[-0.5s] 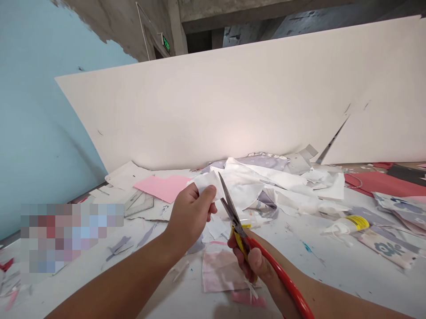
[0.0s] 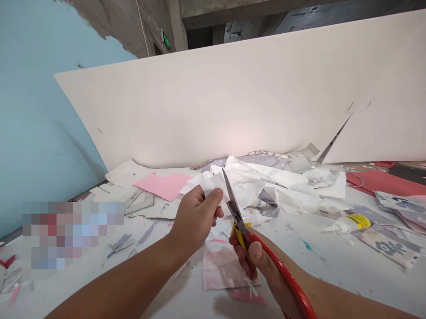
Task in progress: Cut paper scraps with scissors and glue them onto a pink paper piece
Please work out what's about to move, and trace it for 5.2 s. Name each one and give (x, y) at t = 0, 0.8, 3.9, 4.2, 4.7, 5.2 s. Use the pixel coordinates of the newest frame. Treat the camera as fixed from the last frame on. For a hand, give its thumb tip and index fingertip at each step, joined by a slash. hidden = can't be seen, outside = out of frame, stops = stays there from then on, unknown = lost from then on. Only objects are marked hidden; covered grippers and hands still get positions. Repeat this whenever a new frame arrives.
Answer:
small white paper scrap: (214, 186) (215, 186) (214, 189) (212, 188) (208, 186) (205, 186)
right hand: (250, 236)/(235, 253) (246, 233)/(243, 258) (245, 228)/(250, 260) (242, 226)/(251, 259) (235, 238)/(254, 263) (252, 235)/(253, 267)

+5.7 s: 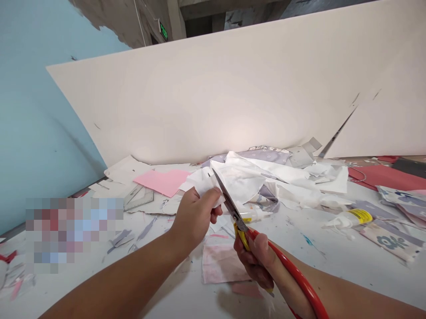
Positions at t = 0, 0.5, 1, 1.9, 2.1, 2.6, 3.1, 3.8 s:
small white paper scrap: (206, 182) (209, 186) (210, 188) (210, 189) (211, 189) (214, 191) stops
left hand: (217, 190)/(216, 203) (220, 193)/(219, 207) (221, 194)/(220, 209) (221, 194)/(220, 208) (222, 195)/(221, 211) (224, 197)/(222, 213) (224, 198)/(222, 213) (225, 202)/(221, 218)
right hand: (252, 230)/(248, 262) (253, 229)/(249, 264) (238, 227)/(247, 255) (244, 229)/(254, 265) (248, 228)/(252, 264) (240, 224)/(248, 257) (237, 229)/(251, 257) (241, 226)/(254, 256)

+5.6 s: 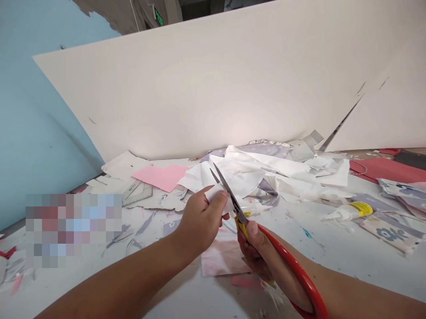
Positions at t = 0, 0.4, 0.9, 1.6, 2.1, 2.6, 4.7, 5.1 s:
red and yellow scissors: hidden (242, 218) (240, 219) (276, 199) (274, 194) (268, 196) (240, 221) (239, 221)
small white paper scrap: (216, 191) (216, 192) (216, 192) (237, 222) (234, 218) (227, 205) (208, 177) (209, 176)
left hand: (225, 192)/(224, 209) (224, 191)/(223, 208) (222, 191)/(223, 208) (245, 224)/(248, 236) (243, 219)/(237, 223) (234, 208)/(233, 208) (210, 180)/(208, 187) (212, 180)/(208, 187)

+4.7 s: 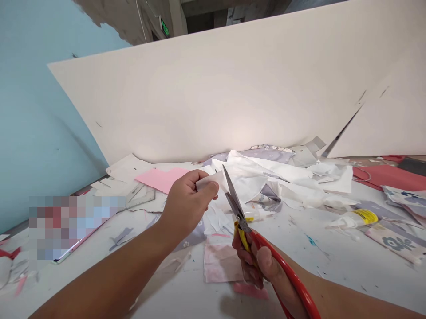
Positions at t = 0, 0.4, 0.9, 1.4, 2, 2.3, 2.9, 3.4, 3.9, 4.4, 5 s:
right hand: (259, 243)/(237, 256) (257, 240)/(236, 256) (250, 233)/(245, 262) (247, 231)/(248, 262) (242, 234)/(249, 265) (245, 235)/(248, 266) (243, 235)/(241, 261) (246, 233)/(249, 264) (252, 233)/(246, 269) (251, 235)/(250, 268) (248, 236)/(250, 264)

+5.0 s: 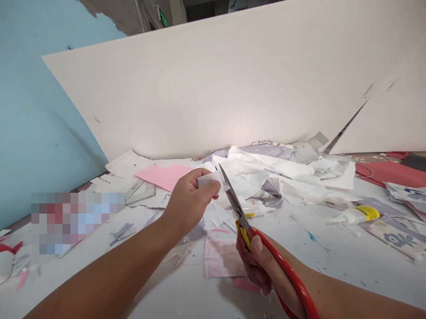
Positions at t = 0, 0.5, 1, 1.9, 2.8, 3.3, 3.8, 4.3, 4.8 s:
red and yellow scissors: (244, 224) (243, 225) (246, 222) (258, 216) (265, 207) stops
small white paper scrap: (212, 179) (208, 177) (210, 178) (216, 187) (236, 219) (237, 221) (240, 226) (240, 227) (240, 219)
left hand: (215, 185)/(212, 189) (217, 179)/(213, 184) (219, 180)/(216, 185) (225, 190)/(221, 195) (237, 218)/(236, 223) (239, 218)/(236, 223) (243, 237)/(242, 225) (241, 235)/(238, 221) (245, 224)/(241, 218)
right hand: (249, 232)/(250, 260) (244, 234)/(246, 259) (243, 230)/(246, 255) (252, 221)/(252, 244) (251, 227)/(252, 224) (251, 226)/(251, 223) unknown

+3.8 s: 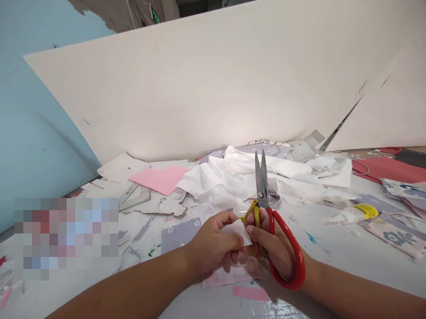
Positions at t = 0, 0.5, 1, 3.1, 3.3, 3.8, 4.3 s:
red and yellow scissors: (265, 209) (266, 209) (267, 209) (245, 234) (249, 228) (250, 229) (247, 233)
small white paper scrap: (238, 231) (238, 233) (238, 224) (203, 178) (199, 176) (198, 176) (203, 180)
left hand: (241, 244)/(240, 230) (239, 242)/(236, 226) (243, 230)/(239, 223) (211, 187)/(202, 204) (208, 187)/(197, 206) (208, 186)/(197, 209) (211, 191)/(200, 210)

